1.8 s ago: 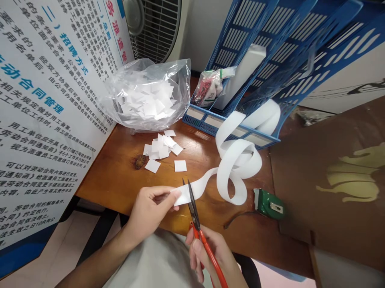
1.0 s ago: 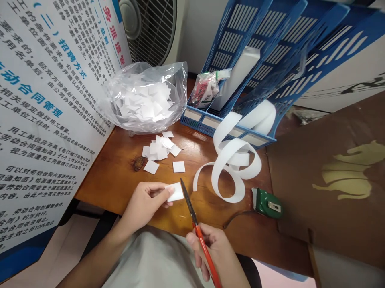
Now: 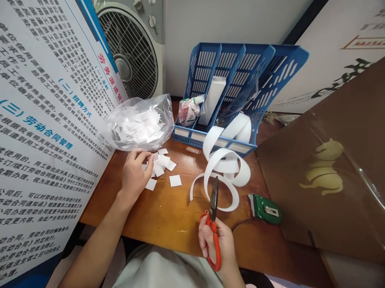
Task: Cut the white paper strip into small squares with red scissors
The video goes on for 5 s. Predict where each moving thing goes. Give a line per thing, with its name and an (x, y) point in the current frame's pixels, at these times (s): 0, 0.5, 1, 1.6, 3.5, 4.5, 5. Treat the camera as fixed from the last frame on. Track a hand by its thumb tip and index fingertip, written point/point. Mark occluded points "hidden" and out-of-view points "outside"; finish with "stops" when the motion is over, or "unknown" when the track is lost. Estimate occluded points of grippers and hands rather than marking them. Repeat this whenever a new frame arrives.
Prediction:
red-handled scissors: (212, 220) (235, 220) (222, 205) (215, 208) (204, 255) (200, 245) (199, 242)
small white square: (159, 182) (173, 195) (189, 210) (186, 201) (178, 210) stops
left hand: (151, 156)/(154, 156) (198, 206)/(203, 206) (190, 206)/(191, 213) (188, 200)/(186, 194) (178, 207)/(180, 206) stops
right hand: (200, 220)/(201, 231) (224, 217)/(215, 225) (200, 199)/(208, 212) (194, 201)/(204, 213) (198, 267)/(196, 274) (194, 255)/(192, 262) (191, 248)/(191, 264)

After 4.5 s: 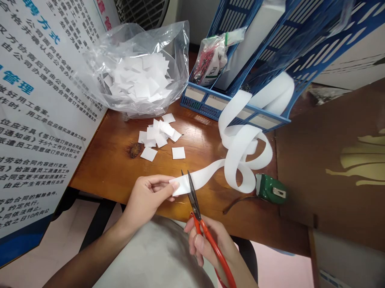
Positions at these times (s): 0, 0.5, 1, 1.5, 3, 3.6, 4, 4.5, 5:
red-handled scissors: (199, 218) (198, 217) (197, 218) (195, 217) (233, 196) (269, 205) (245, 185) (248, 185) (244, 183)
long curled white strip: (245, 142) (245, 141) (246, 141) (248, 139) (251, 135) (260, 136) (256, 136) (252, 138) (250, 138)
small white square: (181, 186) (182, 184) (181, 184) (177, 182) (196, 181) (210, 196) (200, 175) (200, 177) (197, 177)
left hand: (181, 183)/(181, 183) (183, 181)/(182, 180) (184, 182)/(182, 180) (181, 181)/(180, 179) (196, 176)/(197, 180) (207, 188)/(209, 193) (201, 174)/(200, 175) (202, 176)/(200, 174) (201, 175)/(205, 174)
right hand: (194, 230)/(187, 231) (191, 224)/(187, 234) (189, 220)/(189, 238) (182, 221)/(188, 237) (219, 187)/(214, 196) (225, 177)/(234, 195) (210, 174)/(221, 186) (209, 175)/(221, 186) (205, 175)/(219, 185)

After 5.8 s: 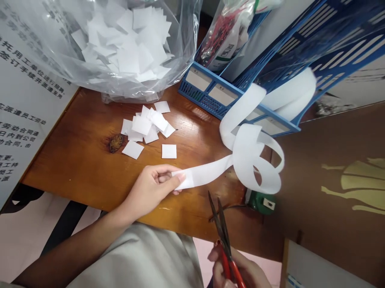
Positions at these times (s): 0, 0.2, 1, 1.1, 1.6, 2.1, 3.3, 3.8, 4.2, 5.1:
red-handled scissors: hidden hidden (203, 227) (203, 227) (201, 227) (201, 228) hidden hidden hidden (235, 194)
long curled white strip: (253, 142) (253, 143) (250, 146) (249, 147) (247, 146) (245, 147) (262, 136) (268, 141) (268, 141) (263, 132)
small white square: (183, 179) (184, 182) (184, 187) (183, 188) (182, 189) (182, 190) (168, 181) hidden hidden (190, 204)
left hand: (189, 175)/(188, 183) (190, 177)/(189, 184) (185, 184)/(184, 188) (185, 184)/(184, 188) (185, 185)/(184, 188) (184, 186)/(183, 191) (178, 179)/(172, 184) (132, 128)/(134, 130) (158, 156)/(163, 159) (195, 204)/(190, 192)

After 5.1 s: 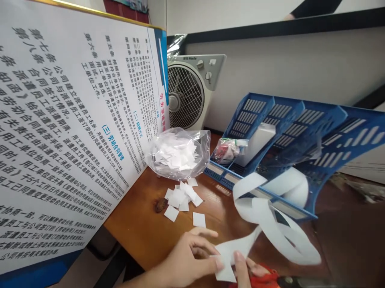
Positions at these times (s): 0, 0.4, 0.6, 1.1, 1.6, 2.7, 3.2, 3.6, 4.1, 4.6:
red-handled scissors: (274, 280) outside (263, 286) (267, 281) (264, 281) hidden outside outside outside outside
long curled white strip: (271, 213) (273, 220) (281, 213) (280, 215) (280, 215) (271, 213) stops
small white square: (225, 270) (224, 261) (224, 254) (227, 251) (224, 251) (211, 250) (211, 250) stops
left hand: (228, 267)/(225, 261) (229, 253)/(225, 258) (226, 248)/(223, 254) (229, 247)/(226, 251) (231, 250)/(230, 252) (216, 247)/(214, 251) (215, 247)/(217, 252) (216, 249)/(216, 255) stops
right hand: (240, 254)/(246, 263) (236, 258)/(246, 281) (234, 258)/(240, 277) (235, 255)/(247, 278) (234, 254)/(246, 278) unknown

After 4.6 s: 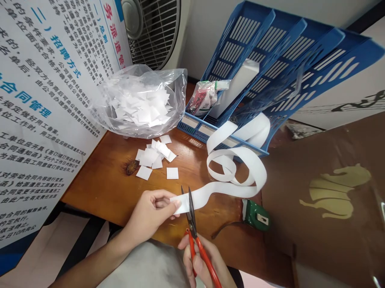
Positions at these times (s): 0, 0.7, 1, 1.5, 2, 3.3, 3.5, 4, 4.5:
red-handled scissors: (194, 234) (193, 236) (193, 236) (191, 235) (205, 216) (210, 215) (223, 217) (236, 216) (236, 214)
long curled white strip: (235, 158) (235, 158) (235, 158) (238, 157) (238, 157) (243, 159) (253, 162) (252, 165) (248, 161)
small white square: (181, 203) (179, 204) (179, 203) (178, 202) hidden (202, 152) (197, 171) (202, 190) (199, 194)
small white square: hidden hidden hidden (178, 202) (147, 153) (172, 193) stops
left hand: (186, 202)/(185, 202) (187, 203)/(183, 205) (184, 200)/(182, 204) (185, 200)/(181, 205) (154, 154)/(153, 156) (207, 152)/(203, 157) (205, 172)/(200, 179) (203, 192)/(202, 199) (202, 195)/(194, 190)
right hand: (192, 249)/(179, 249) (190, 242)/(181, 254) (187, 243)/(182, 257) (183, 240)/(184, 257) (193, 216)/(190, 226) (199, 216)/(194, 221) (207, 215)/(202, 217) (210, 199)/(214, 212) (207, 199)/(214, 210)

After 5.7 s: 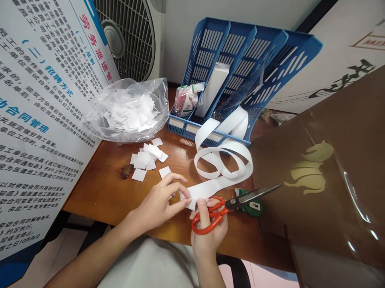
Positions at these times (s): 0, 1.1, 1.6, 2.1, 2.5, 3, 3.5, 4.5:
red-handled scissors: (227, 206) (223, 208) (219, 228) (193, 237) (191, 231) (190, 230) (190, 232) (200, 209)
small white square: (189, 199) (187, 199) (170, 196) (173, 202) (174, 200) (174, 200) (173, 200) (144, 151)
left hand: (189, 200)/(188, 200) (191, 198)/(189, 201) (173, 193)/(174, 198) (175, 198)/(175, 204) (175, 197)/(175, 204) (175, 197)/(175, 203) (177, 195)/(174, 205) (147, 149)/(149, 150)
right hand: (200, 198)/(207, 207) (194, 200)/(204, 210) (201, 238)/(204, 230) (189, 254)/(184, 251) (187, 249)/(182, 247) (187, 238)/(181, 251) (185, 239)/(183, 256) (188, 208)/(186, 216)

